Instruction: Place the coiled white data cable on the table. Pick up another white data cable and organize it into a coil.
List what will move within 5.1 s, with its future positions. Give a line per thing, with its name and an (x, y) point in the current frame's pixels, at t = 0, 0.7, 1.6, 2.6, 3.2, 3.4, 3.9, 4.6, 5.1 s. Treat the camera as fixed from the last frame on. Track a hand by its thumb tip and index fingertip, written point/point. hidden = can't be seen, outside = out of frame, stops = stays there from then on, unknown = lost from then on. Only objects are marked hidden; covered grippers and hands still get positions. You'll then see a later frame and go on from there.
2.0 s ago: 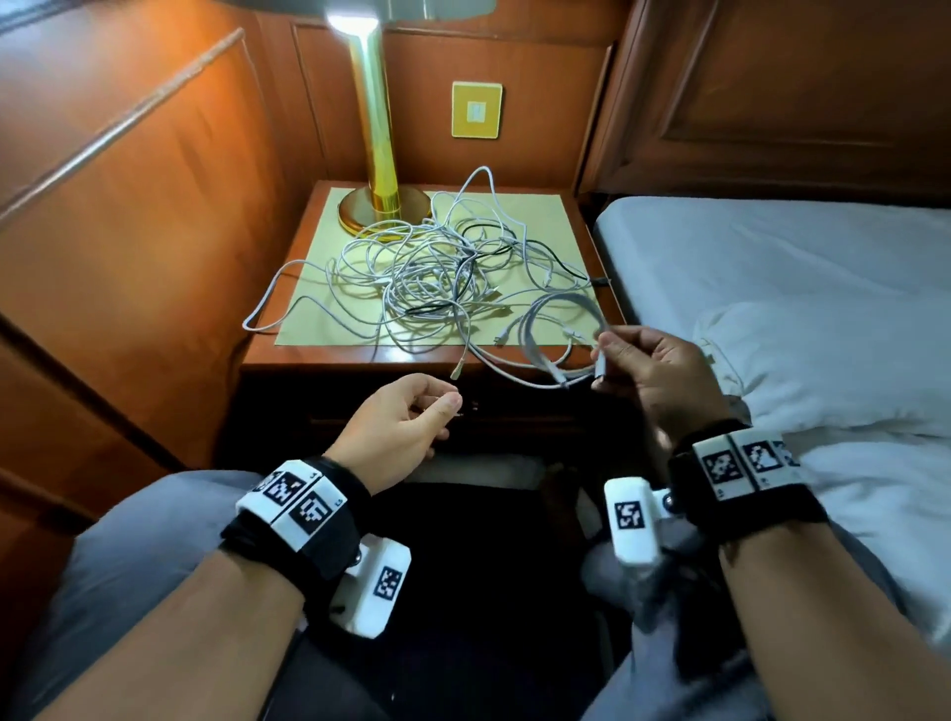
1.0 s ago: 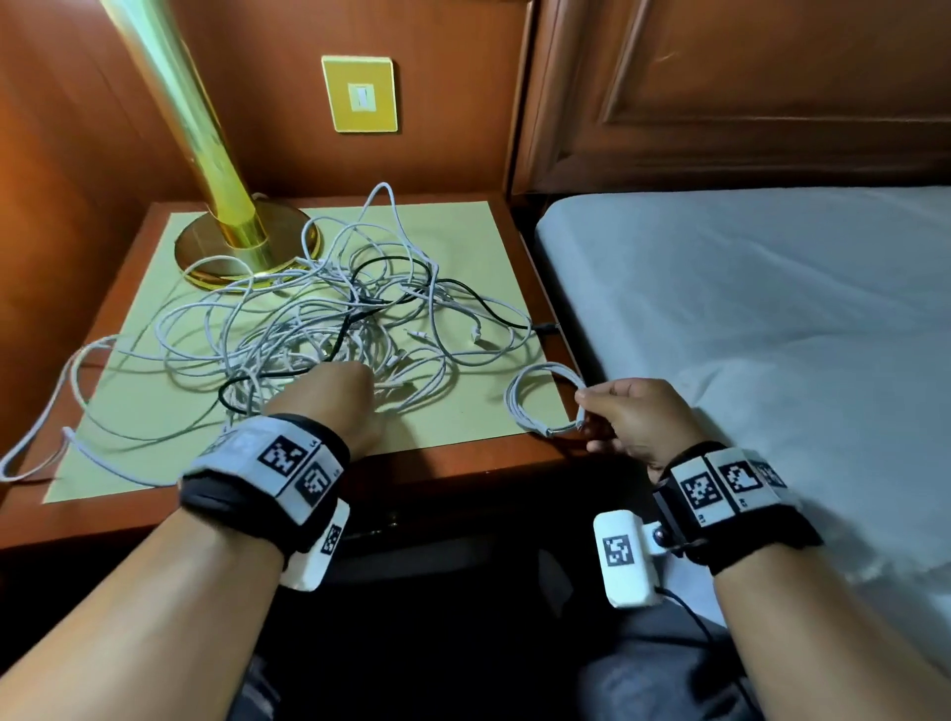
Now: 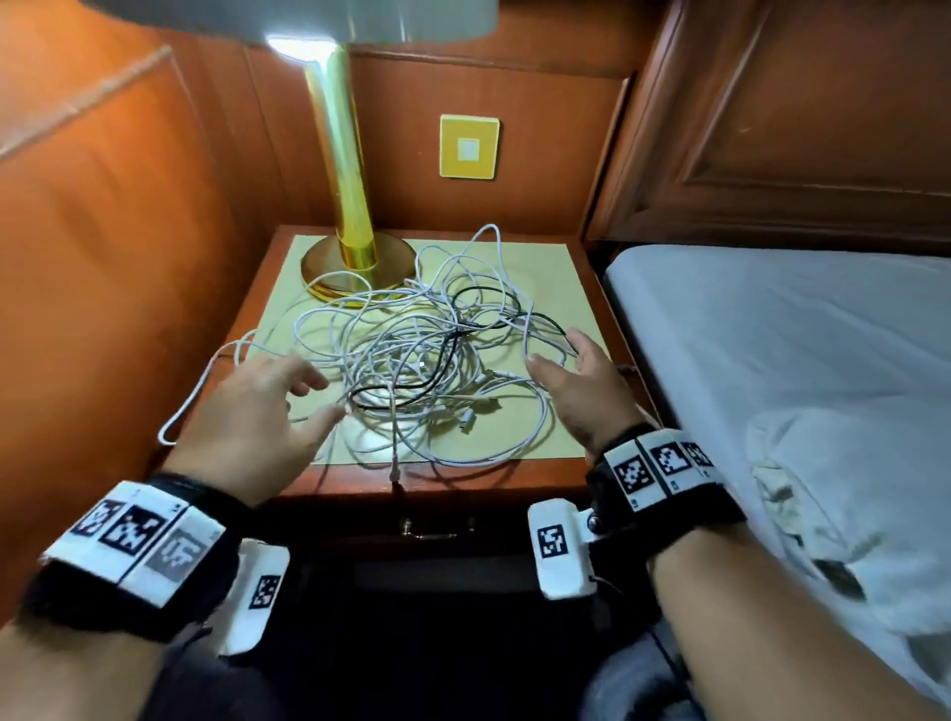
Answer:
tangled pile of cables: (421, 361) (348, 353) (338, 359) (367, 356) stops
left hand: (341, 407)/(326, 388) (262, 418)/(241, 403) (134, 364)/(141, 350) (171, 423)/(218, 400) (350, 385)/(367, 370) (369, 381)/(386, 370) (377, 382)/(391, 377) (288, 272)/(251, 217) (405, 13)/(401, 64)
right hand: (527, 350)/(562, 326) (374, 356)/(385, 352) (383, 356)/(391, 318) (513, 342)/(527, 300) (480, 335)/(457, 321) (499, 321)/(491, 293) (459, 333)/(485, 336) outside unknown

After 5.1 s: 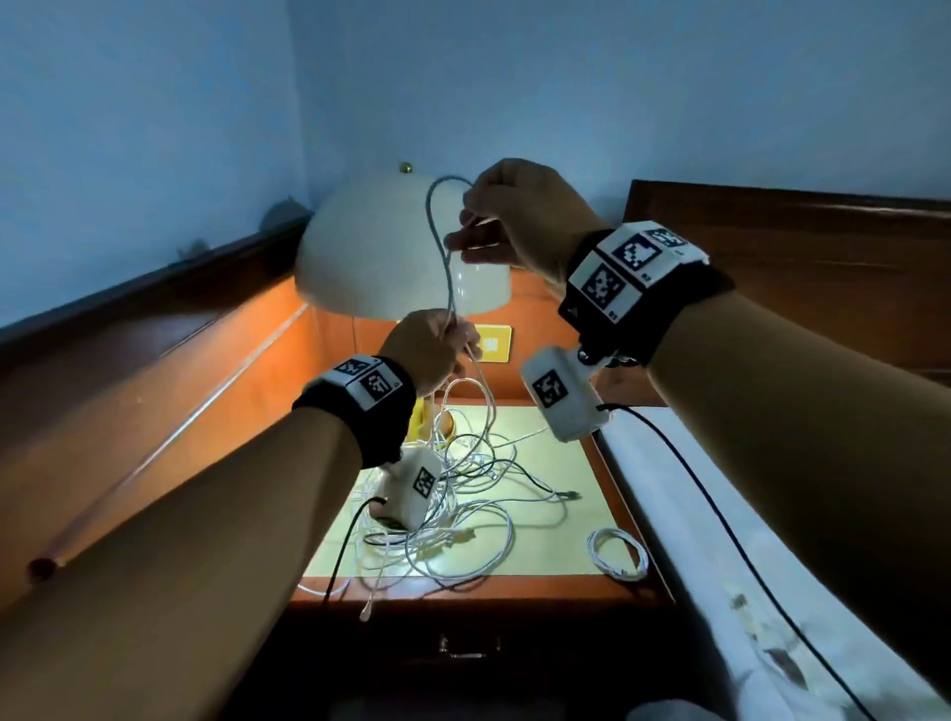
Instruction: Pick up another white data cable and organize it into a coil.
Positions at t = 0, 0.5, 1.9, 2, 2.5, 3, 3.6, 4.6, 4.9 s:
white USB data cable: (443, 245) (440, 268) (447, 233) (442, 267) outside outside (522, 637) outside outside
left hand: (476, 327)/(472, 342) (404, 225)/(427, 232) (373, 284)/(377, 297) (365, 305)/(366, 318) (378, 592)/(343, 607) outside (424, 667)/(407, 675) outside/(488, 717) outside
right hand: (470, 197)/(470, 200) (434, 321)/(470, 303) (515, 201)/(486, 199) (505, 253)/(503, 299) (578, 636)/(585, 646) (565, 685)/(557, 654) (631, 656)/(621, 669) outside outside

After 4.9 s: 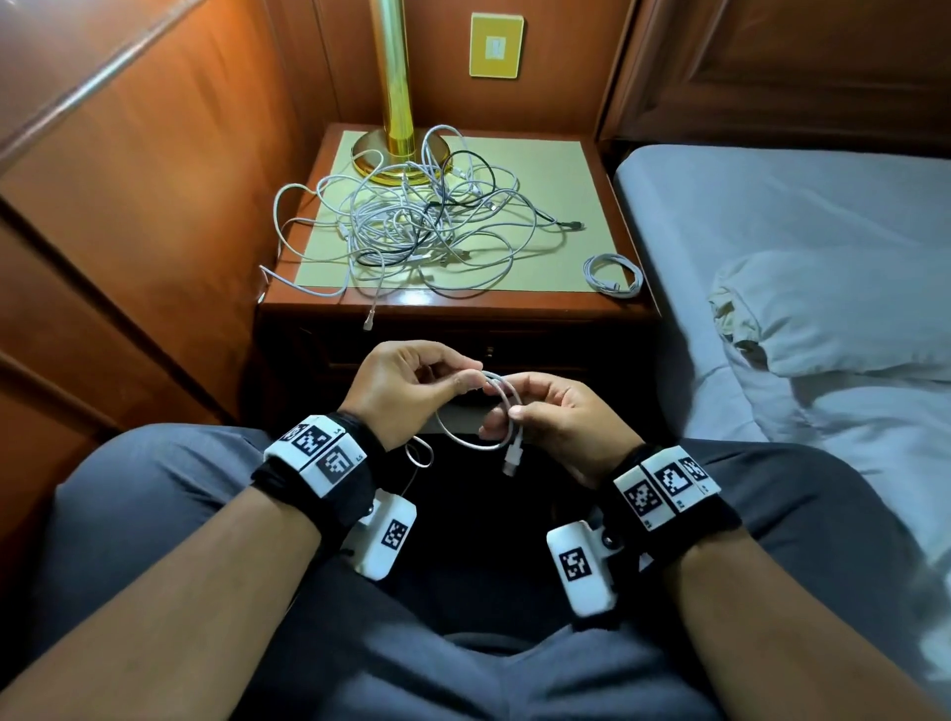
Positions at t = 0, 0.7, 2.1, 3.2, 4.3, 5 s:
white USB data cable: (478, 410) (506, 414) (518, 396) (498, 409) (506, 415) (498, 417)
left hand: (484, 376)/(478, 371) (473, 375)/(476, 373) (489, 401)/(501, 410) (484, 381)/(488, 399) (490, 396)/(461, 394) (491, 385)/(483, 404)
right hand: (512, 411)/(486, 395) (525, 371)/(513, 392) (528, 375)/(513, 393) (524, 359)/(549, 399) (510, 382)/(502, 422) (525, 361)/(508, 396)

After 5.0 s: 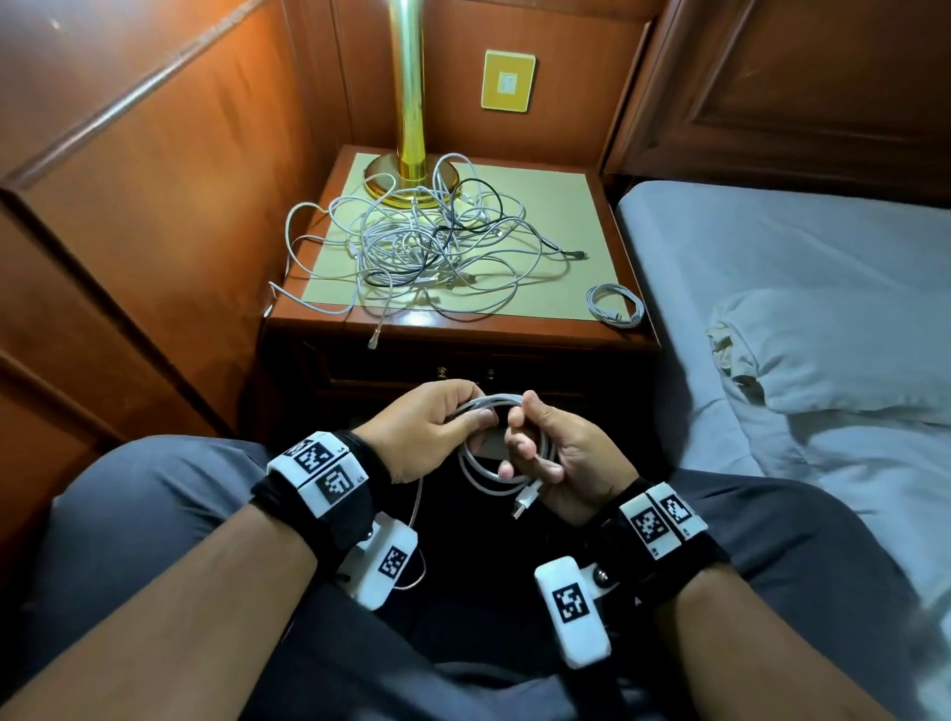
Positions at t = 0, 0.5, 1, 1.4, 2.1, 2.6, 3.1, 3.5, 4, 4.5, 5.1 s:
white USB data cable: (501, 442) (503, 444) (509, 444) (500, 448) (577, 392) (508, 445) (510, 434) (515, 440) (518, 437) (522, 427) (518, 426)
left hand: (495, 409)/(486, 428) (474, 420)/(507, 409) (481, 412)/(510, 407) (488, 403)/(487, 415) (403, 359)/(414, 357) (509, 429)/(502, 428) (491, 431)/(497, 410) (487, 424)/(498, 424) (504, 412)/(503, 409) (482, 414)/(502, 400) (511, 436)/(508, 398)
right hand: (530, 388)/(512, 422) (528, 388)/(518, 419) (540, 378)/(517, 422) (530, 379)/(517, 428) (636, 348)/(624, 383) (516, 408)/(504, 437) (517, 390)/(499, 411) (561, 368)/(542, 426) (546, 375)/(569, 429) (556, 370)/(574, 427) (553, 371)/(558, 430)

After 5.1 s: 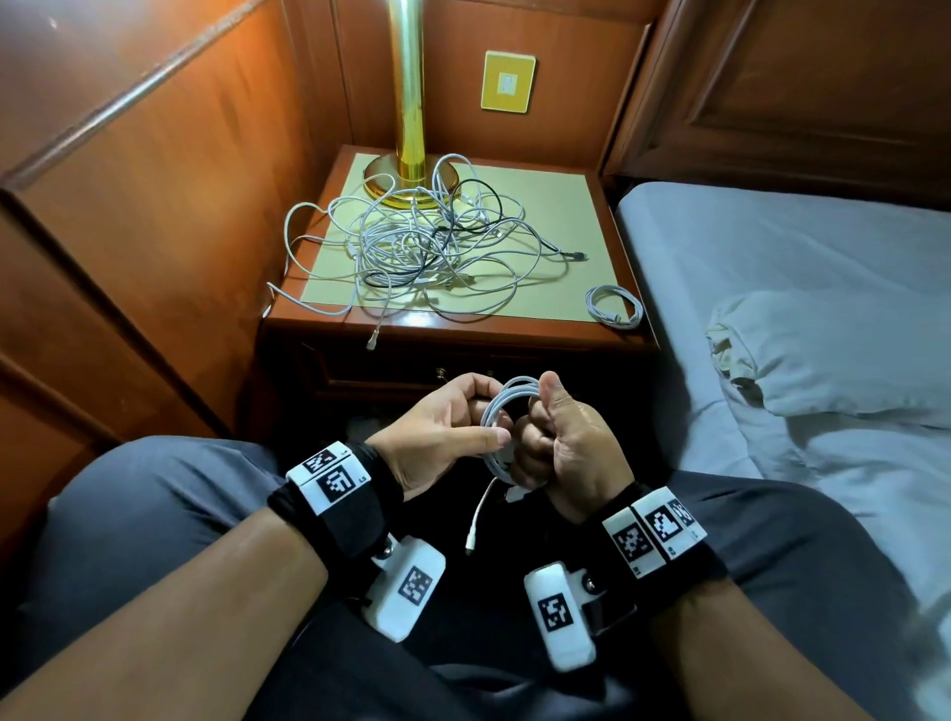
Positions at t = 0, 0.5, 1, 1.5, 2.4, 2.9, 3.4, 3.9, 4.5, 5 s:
white USB data cable: (516, 428) (515, 422) (526, 419) (547, 410) (593, 388) (600, 388) (505, 460) (512, 436) (527, 420) (518, 424)
left hand: (509, 438)/(506, 400) (493, 429)/(486, 409) (480, 413)/(481, 392) (508, 460)/(507, 430) (454, 397)/(406, 417) (489, 465)/(518, 456) (498, 403)/(479, 396) (505, 415)/(502, 420) (466, 407)/(480, 403) (471, 396)/(496, 396)
right hand: (552, 373)/(556, 433) (556, 370)/(552, 430) (567, 363)/(564, 418) (608, 356)/(594, 407) (643, 340)/(627, 398) (631, 348)/(610, 391) (519, 389)/(520, 448) (544, 370)/(539, 416) (564, 365)/(552, 396) (551, 372)/(542, 407)

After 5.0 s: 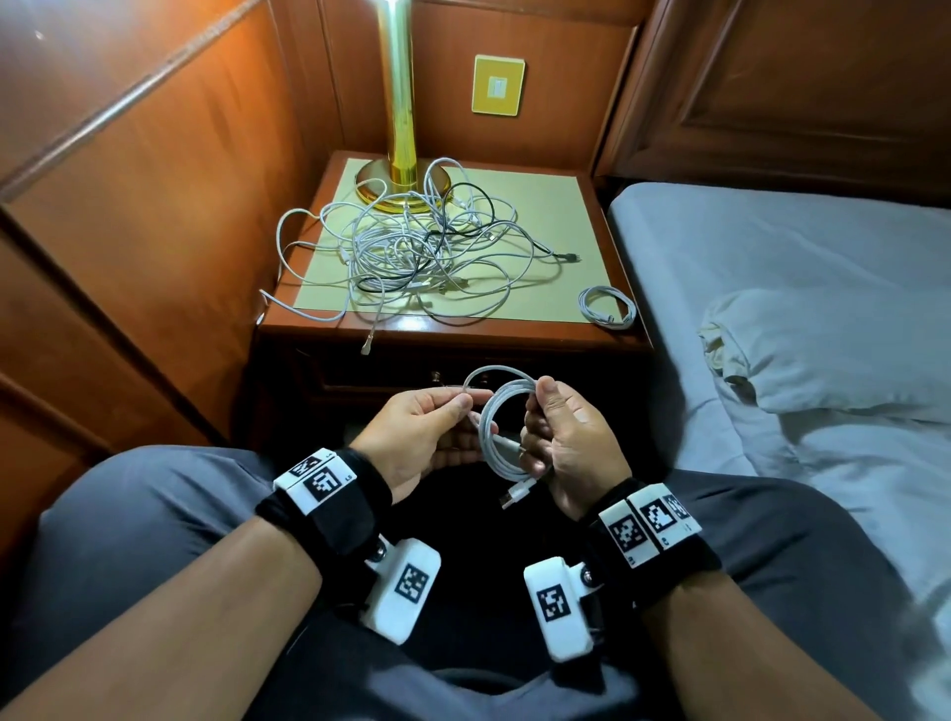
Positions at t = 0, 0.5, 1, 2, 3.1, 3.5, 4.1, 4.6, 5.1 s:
white USB data cable: (513, 427) (507, 427) (506, 424) (514, 397) (500, 389) (502, 379) (495, 374) (500, 386) (485, 391)
left hand: (465, 399)/(490, 398) (509, 444)/(504, 410) (494, 450)/(487, 400) (497, 409)/(496, 419) (482, 407)/(470, 387) (480, 390)/(469, 381) (471, 389)/(458, 362) (471, 394)/(456, 357) (461, 391)/(466, 385)
right hand: (544, 374)/(536, 409) (540, 381)/(524, 412) (535, 382)/(523, 411) (555, 373)/(531, 401) (536, 379)/(523, 394) (539, 382)/(522, 395) (521, 385)/(513, 393) (523, 389)/(511, 401) (510, 396)/(496, 400)

